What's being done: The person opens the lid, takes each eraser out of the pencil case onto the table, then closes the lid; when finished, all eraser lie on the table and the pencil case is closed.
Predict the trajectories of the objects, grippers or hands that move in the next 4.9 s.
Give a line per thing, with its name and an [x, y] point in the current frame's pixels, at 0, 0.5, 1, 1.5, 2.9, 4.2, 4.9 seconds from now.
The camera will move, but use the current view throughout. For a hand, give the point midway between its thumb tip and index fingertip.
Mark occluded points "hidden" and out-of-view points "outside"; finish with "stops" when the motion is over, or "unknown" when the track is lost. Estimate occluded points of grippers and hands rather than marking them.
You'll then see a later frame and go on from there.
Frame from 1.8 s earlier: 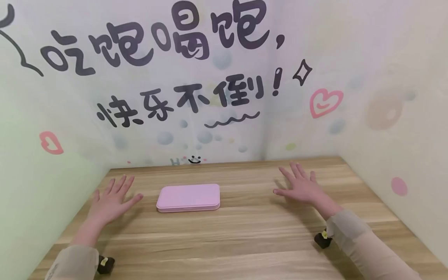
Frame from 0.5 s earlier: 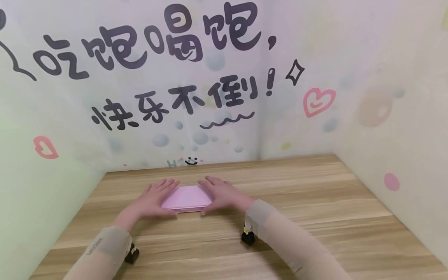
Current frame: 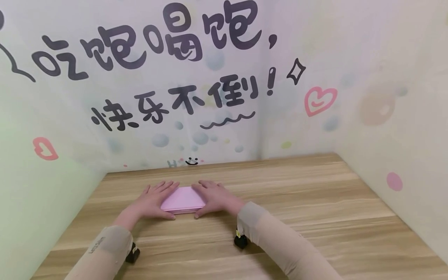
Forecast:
pink pencil case: [183, 200] [183, 200] [183, 200] [182, 200] [186, 195] [188, 192] [188, 191]
left hand: [176, 199] [178, 200] [178, 200] [178, 200] [159, 187] [166, 195] unknown
right hand: [193, 199] [192, 199] [191, 199] [191, 198] [211, 169] [211, 181] [211, 185]

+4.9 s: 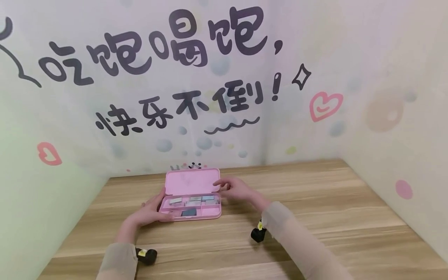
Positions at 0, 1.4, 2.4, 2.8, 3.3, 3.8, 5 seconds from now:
light gray eraser: [211, 201] [210, 200] [213, 199] [214, 195] [220, 179] [230, 178] [233, 189]
right hand: [215, 190] [208, 202] [212, 197] [213, 191] [222, 174] [231, 173] [234, 185]

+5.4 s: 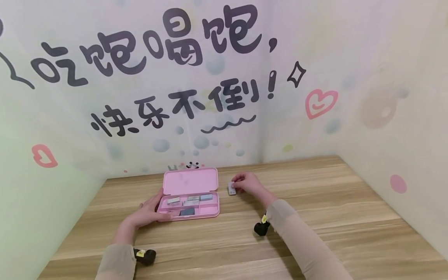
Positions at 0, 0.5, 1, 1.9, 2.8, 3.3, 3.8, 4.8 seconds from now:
right hand: [231, 183] [232, 183] [232, 184] [222, 184] [207, 197] stops

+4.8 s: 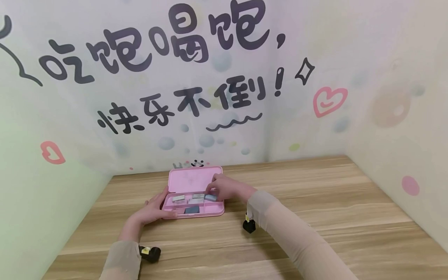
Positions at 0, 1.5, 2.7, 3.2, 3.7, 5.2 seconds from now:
light blue eraser: [211, 198] [224, 184] [243, 179] [249, 179] [249, 182] [248, 187]
right hand: [211, 197] [224, 185] [242, 180] [248, 180] [249, 184] [247, 188]

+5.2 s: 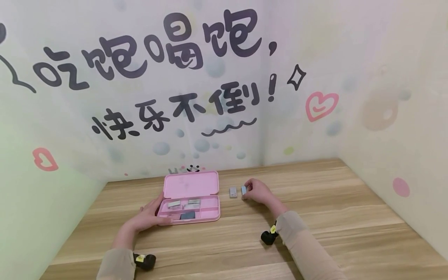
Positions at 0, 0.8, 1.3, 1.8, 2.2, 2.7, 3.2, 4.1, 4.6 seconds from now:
right hand: [243, 192] [225, 188] [206, 195] [198, 199] [196, 201] [193, 203] [193, 203] [196, 202] [199, 200]

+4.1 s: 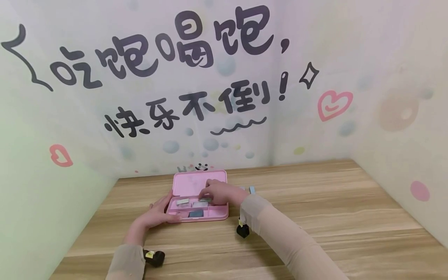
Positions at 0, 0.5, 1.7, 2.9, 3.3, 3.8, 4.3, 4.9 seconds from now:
pale green eraser: [205, 200] [210, 198] [237, 187] [262, 181] [264, 184] [264, 187] stops
right hand: [204, 201] [207, 198] [235, 188] [260, 182] [262, 185] [261, 189] stops

